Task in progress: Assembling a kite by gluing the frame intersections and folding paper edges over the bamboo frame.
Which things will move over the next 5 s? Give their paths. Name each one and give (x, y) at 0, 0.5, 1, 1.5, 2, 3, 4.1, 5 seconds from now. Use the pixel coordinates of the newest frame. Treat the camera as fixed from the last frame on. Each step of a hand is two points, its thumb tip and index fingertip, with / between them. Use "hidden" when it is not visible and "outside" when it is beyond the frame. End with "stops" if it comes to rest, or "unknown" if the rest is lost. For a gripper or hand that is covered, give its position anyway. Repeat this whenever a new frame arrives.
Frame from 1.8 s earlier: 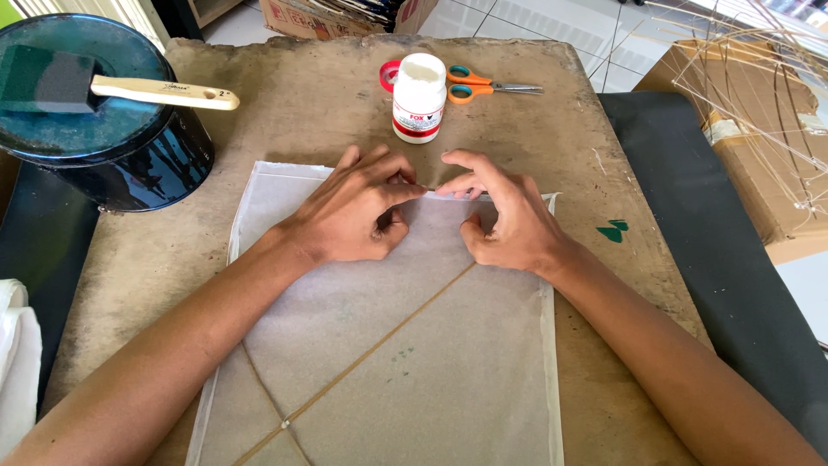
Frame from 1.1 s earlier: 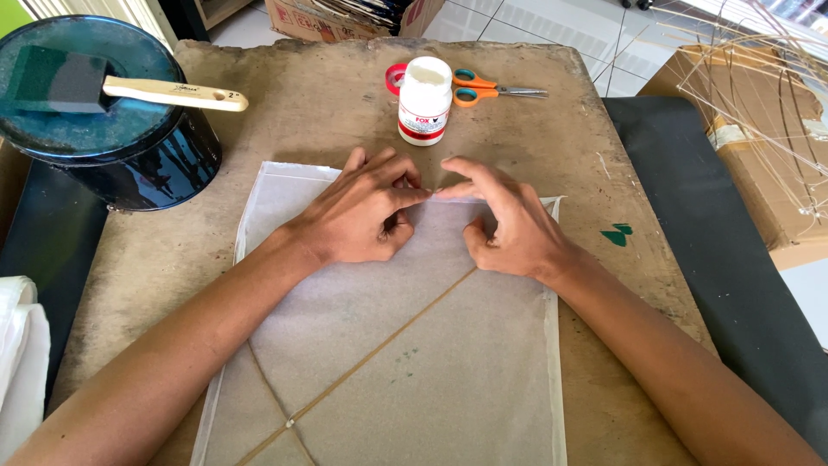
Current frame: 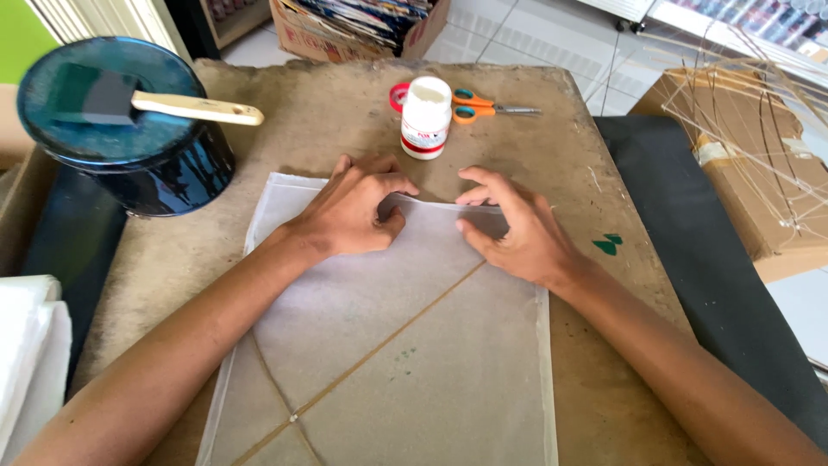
white paper kite with bamboo frame: (380, 342) (381, 337) (396, 338) (420, 337) (425, 334) (444, 339) stops
left hand: (395, 214)/(411, 200) (387, 209)/(399, 197) (404, 204)/(416, 194) (441, 207)/(455, 198) (440, 208)/(454, 199) (406, 215)/(422, 197) (407, 214)/(416, 207) (409, 213)/(409, 217)
right hand: (466, 224)/(461, 174) (420, 213)/(409, 163) (454, 211)/(442, 169) (507, 232)/(507, 172) (509, 216)/(502, 178) (479, 222)/(470, 178) (476, 224)/(466, 181) (481, 225)/(464, 183)

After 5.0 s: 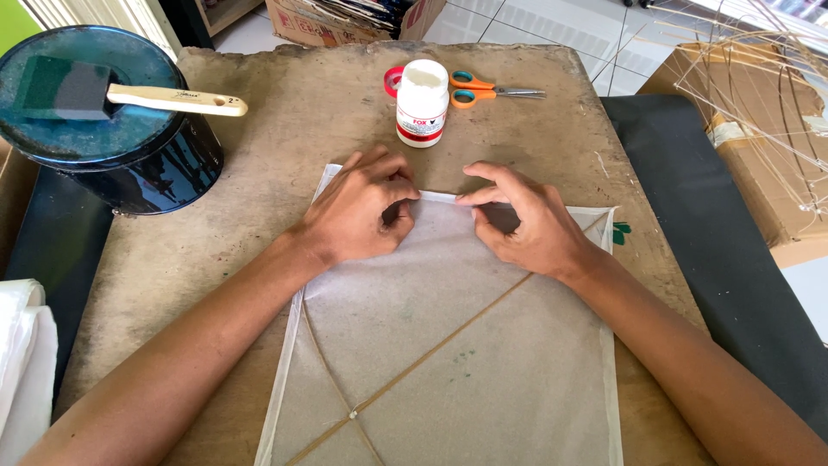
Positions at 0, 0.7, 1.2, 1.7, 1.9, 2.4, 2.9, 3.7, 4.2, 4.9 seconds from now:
left hand: (405, 206)/(405, 210) (402, 210)/(416, 213) (401, 210)/(416, 211) (401, 210)/(420, 208) (400, 210)/(420, 207) (402, 210)/(423, 192) (355, 165)/(369, 131) (340, 188)/(355, 154) (332, 187)/(354, 158) (324, 175)/(345, 155)
right hand: (481, 218)/(462, 174) (472, 220)/(435, 181) (506, 227)/(481, 164) (555, 223)/(528, 163) (561, 231)/(525, 175) (539, 227)/(525, 150) (395, 203)/(396, 136) (392, 198)/(391, 138) (391, 194)/(386, 140) (389, 200)/(382, 147)

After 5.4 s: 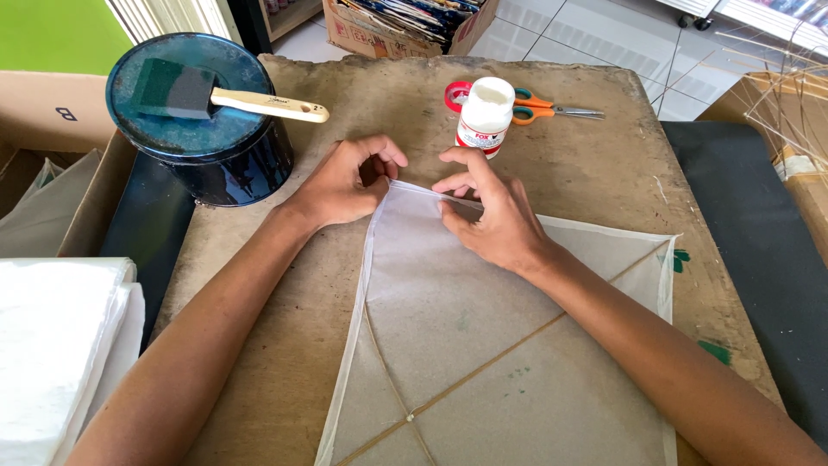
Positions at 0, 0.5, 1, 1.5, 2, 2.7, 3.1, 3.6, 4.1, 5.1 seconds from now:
left hand: (386, 181)/(403, 173) (387, 187)/(409, 184) (389, 197)/(405, 199) (391, 194)/(387, 208) (427, 222)/(426, 207) (423, 223)/(417, 220) (412, 216)/(409, 209) (415, 223)/(408, 214) (393, 209)/(381, 207) (394, 212)/(386, 206)
right hand: (446, 210)/(441, 161) (456, 215)/(440, 165) (468, 213)/(439, 166) (476, 210)/(442, 160) (486, 223)/(454, 181) (534, 238)/(506, 190) (483, 230)/(447, 179) (460, 224)/(427, 168) (459, 221)/(423, 169) (521, 239)/(494, 190)

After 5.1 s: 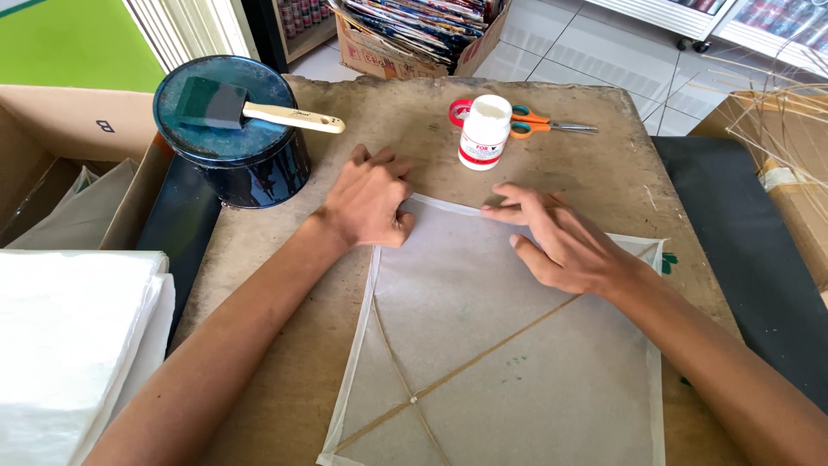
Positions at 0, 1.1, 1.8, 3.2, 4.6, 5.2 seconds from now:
left hand: (400, 214)/(393, 209) (460, 233)/(463, 223) (514, 283)/(515, 262) (496, 424)/(497, 361) (458, 339)/(472, 302) (455, 337)/(471, 301)
right hand: (517, 239)/(492, 194) (595, 239)/(583, 214) (585, 250)/(589, 235) (592, 250)/(592, 222) (519, 312)/(493, 267) (516, 309)/(486, 284)

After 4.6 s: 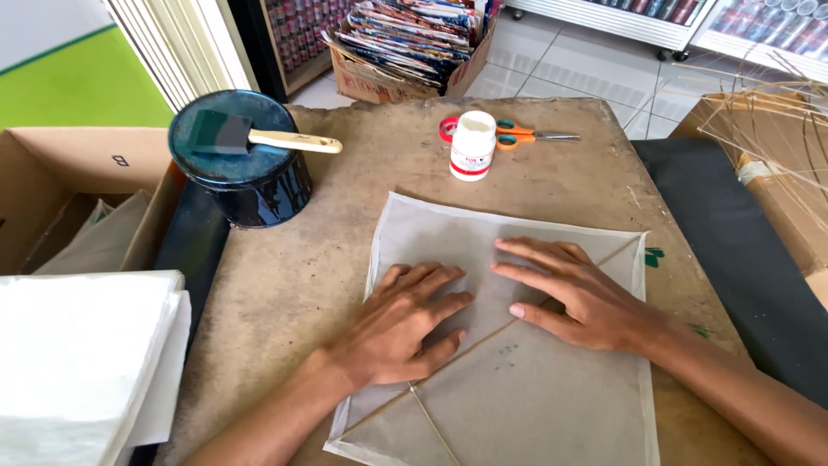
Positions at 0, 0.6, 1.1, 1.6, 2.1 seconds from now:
left hand: (459, 338)/(471, 303) (456, 336)/(470, 302) (455, 350)/(460, 333) (417, 377)/(423, 382) (431, 413)/(420, 389)
right hand: (516, 309)/(488, 269) (513, 307)/(483, 285) (514, 312)/(490, 273) (509, 328)/(481, 307) (513, 311)/(471, 303)

